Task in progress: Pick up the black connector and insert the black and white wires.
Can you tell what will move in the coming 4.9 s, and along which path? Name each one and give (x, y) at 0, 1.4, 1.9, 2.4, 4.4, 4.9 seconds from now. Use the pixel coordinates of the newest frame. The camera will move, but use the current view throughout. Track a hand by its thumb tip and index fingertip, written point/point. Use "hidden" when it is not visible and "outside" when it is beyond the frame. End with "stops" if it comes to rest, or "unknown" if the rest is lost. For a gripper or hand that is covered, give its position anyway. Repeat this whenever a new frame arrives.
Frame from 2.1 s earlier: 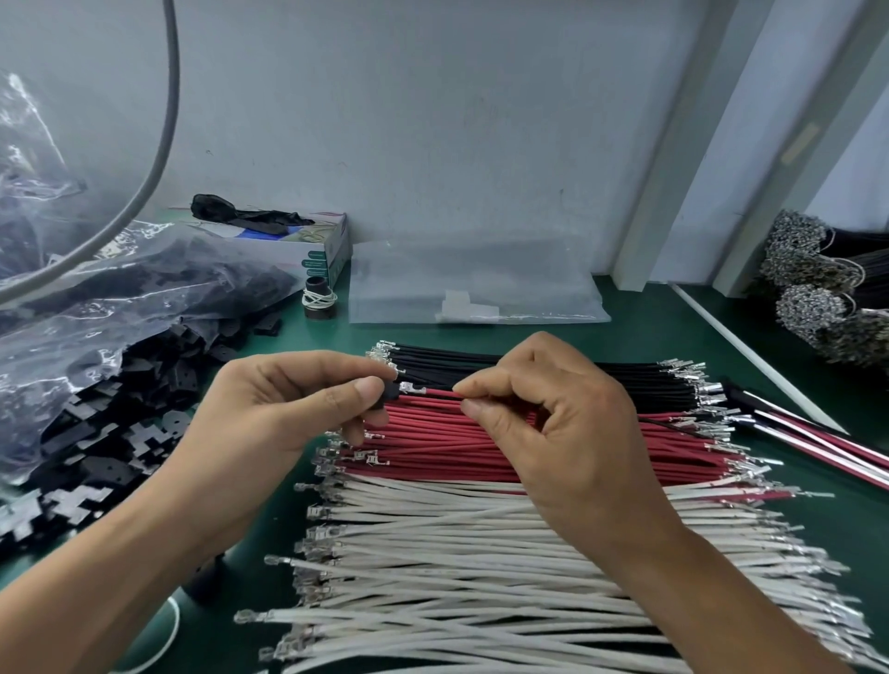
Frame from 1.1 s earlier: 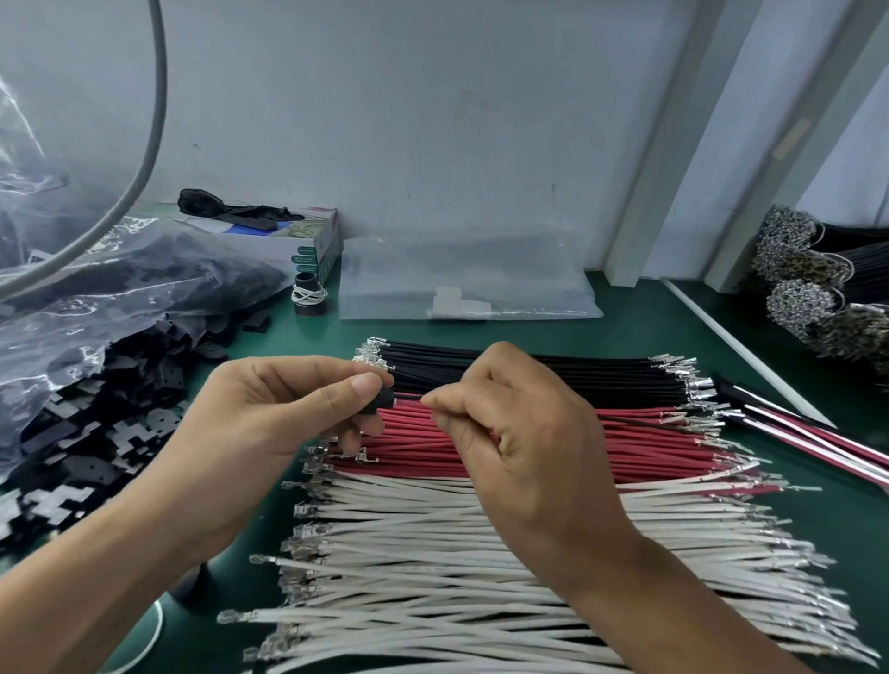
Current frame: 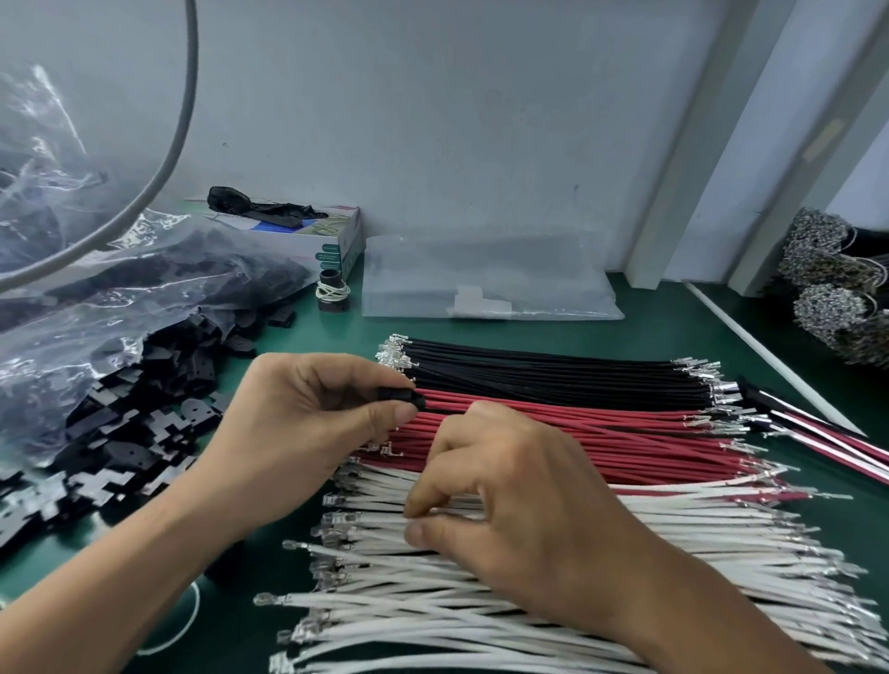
black plastic connector: (400, 399) (399, 395) (399, 394) (403, 396) (567, 103) (700, 296)
red wire: (556, 416) (556, 413) (558, 413) (463, 406) (669, 180) hidden
black wire: (447, 413) (466, 413) (503, 419) (463, 413) (655, 185) hidden
white wire: hidden hidden (420, 549) (540, 416) (677, 171) hidden
left hand: (413, 416)/(414, 385) (410, 417)/(413, 380) (410, 416)/(413, 381) (410, 421)/(415, 382) (242, 383)/(284, 354) unknown
right hand: (394, 534)/(406, 520) (409, 546)/(432, 526) (440, 530)/(439, 534) (493, 404)/(486, 413) (721, 212)/(692, 225) unknown

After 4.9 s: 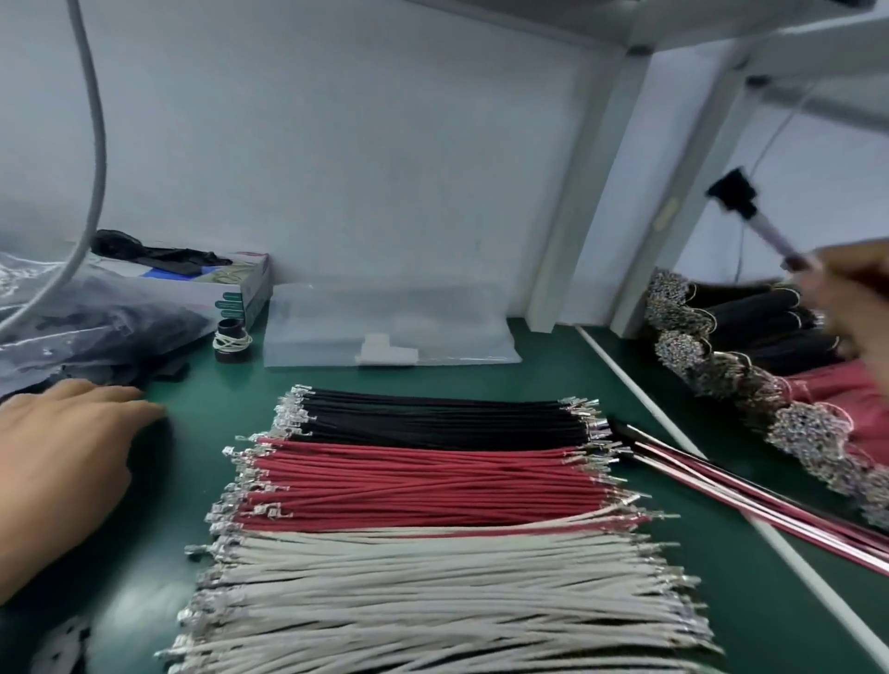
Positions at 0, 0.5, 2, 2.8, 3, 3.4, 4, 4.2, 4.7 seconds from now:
black plastic connector: (557, 352) (627, 427) hidden hidden hidden hidden hidden hidden hidden
black plastic connector: hidden hidden (267, 445) (289, 469) (286, 476) (286, 470) (272, 441) (264, 436) (256, 430)
black wire: hidden hidden (352, 441) (354, 460) (336, 472) (328, 467) (465, 455) (465, 453) (348, 446)
red wire: hidden hidden hidden hidden hidden hidden hidden (320, 499) (357, 434)

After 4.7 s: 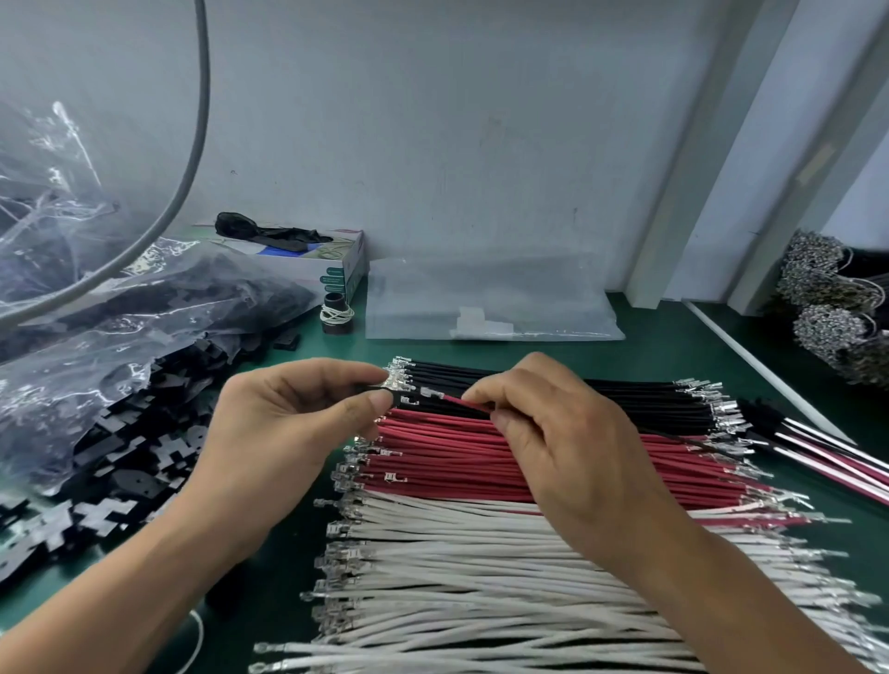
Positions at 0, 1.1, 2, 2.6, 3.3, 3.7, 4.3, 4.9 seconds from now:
black plastic connector: (378, 395) (396, 403) (413, 413) (411, 431) (394, 410) stops
black wire: (465, 416) hidden hidden (444, 442) (450, 425) (448, 424) (504, 436) (531, 443)
red wire: (469, 404) (452, 407) (440, 417) (445, 433) (539, 430) stops
left hand: (390, 403)/(386, 373) (395, 395)/(395, 391) (414, 411)/(410, 381) (423, 455)/(423, 420) (408, 429)/(407, 397) stops
right hand: (493, 411)/(468, 401) (478, 408)/(473, 401) (463, 419)/(453, 409) (457, 427)/(462, 435) (407, 540)/(419, 522) (433, 495)/(428, 501) (415, 579)/(425, 559) (422, 565)/(435, 561)

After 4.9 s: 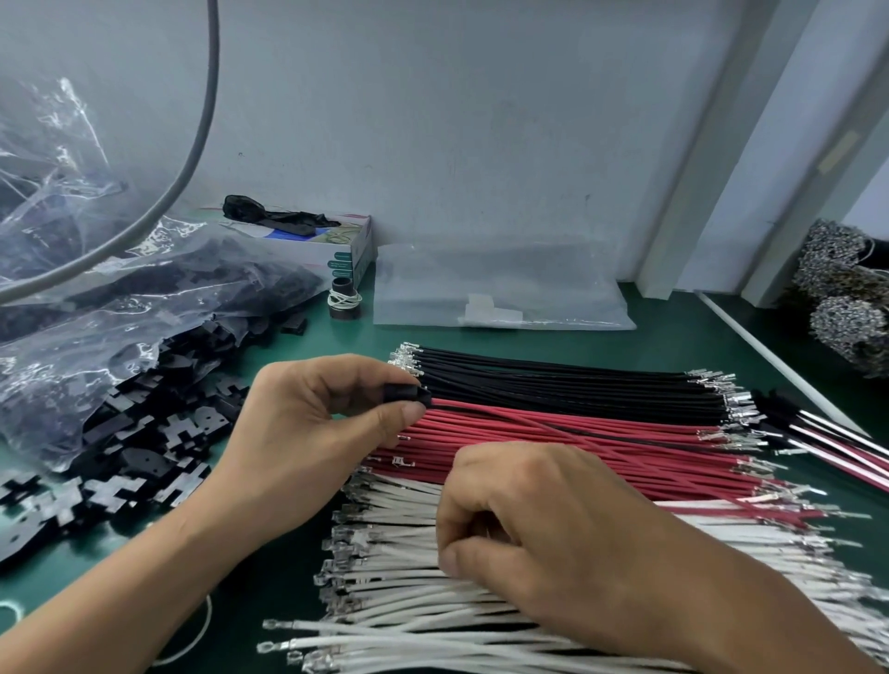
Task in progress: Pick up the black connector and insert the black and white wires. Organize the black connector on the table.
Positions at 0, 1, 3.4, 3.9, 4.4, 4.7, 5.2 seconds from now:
black plastic connector: (406, 395) (407, 398) (736, 356) hidden hidden hidden hidden
red wire: (556, 418) (455, 408) hidden hidden hidden hidden hidden
white wire: (425, 567) (461, 404) (819, 377) hidden hidden hidden hidden
left hand: (418, 412)/(418, 380) (418, 424)/(420, 388) (325, 307)/(331, 299) unknown
right hand: (431, 547)/(444, 543) (489, 412)/(480, 409) (840, 398)/(827, 395) unknown

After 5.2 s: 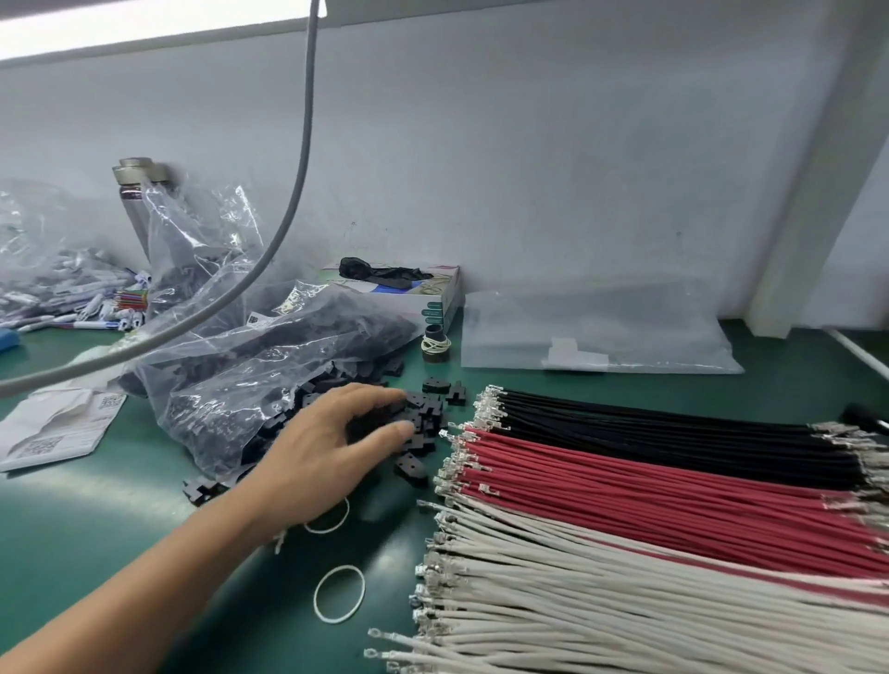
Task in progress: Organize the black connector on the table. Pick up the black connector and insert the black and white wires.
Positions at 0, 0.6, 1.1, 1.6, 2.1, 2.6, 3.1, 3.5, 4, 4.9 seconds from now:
black plastic connector: hidden hidden hidden hidden hidden hidden (452, 422) (467, 429) (485, 449) (487, 460)
black wire: hidden hidden hidden hidden hidden hidden hidden (545, 385) (559, 446) (554, 459)
clear plastic bag of connectors: (257, 354) (257, 354) (257, 354) (263, 360) (268, 365) (273, 370) stops

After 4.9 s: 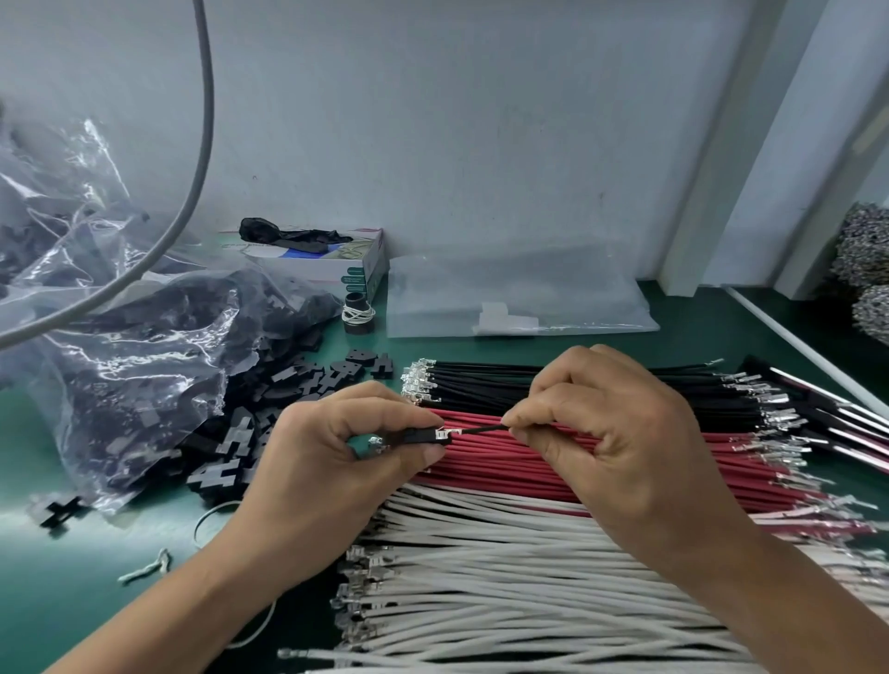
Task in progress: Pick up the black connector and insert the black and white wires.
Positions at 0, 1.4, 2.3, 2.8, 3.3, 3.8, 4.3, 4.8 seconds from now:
black plastic connector: (414, 436) (425, 449) (392, 398) (421, 404) (414, 410) (415, 412) (417, 409) (423, 424)
black wire: (486, 428) (467, 444) (460, 411) hidden hidden hidden hidden (471, 435)
red wire: hidden hidden (465, 450) (467, 432) (474, 410) (465, 418) (460, 415) (471, 425)
left hand: (441, 452)/(446, 428) (449, 465)/(457, 438) (409, 409)/(412, 384) (412, 412)/(418, 390) (412, 407)/(418, 404) (400, 412)/(417, 399) (414, 400)/(422, 400) (429, 449)/(443, 414)
right hand: (512, 427)/(510, 425) (482, 433)/(483, 439) (484, 446)/(481, 454) (493, 426)/(481, 429) (510, 408)/(484, 403) (525, 416)/(492, 404) (510, 418)/(489, 398) (493, 427)/(479, 426)

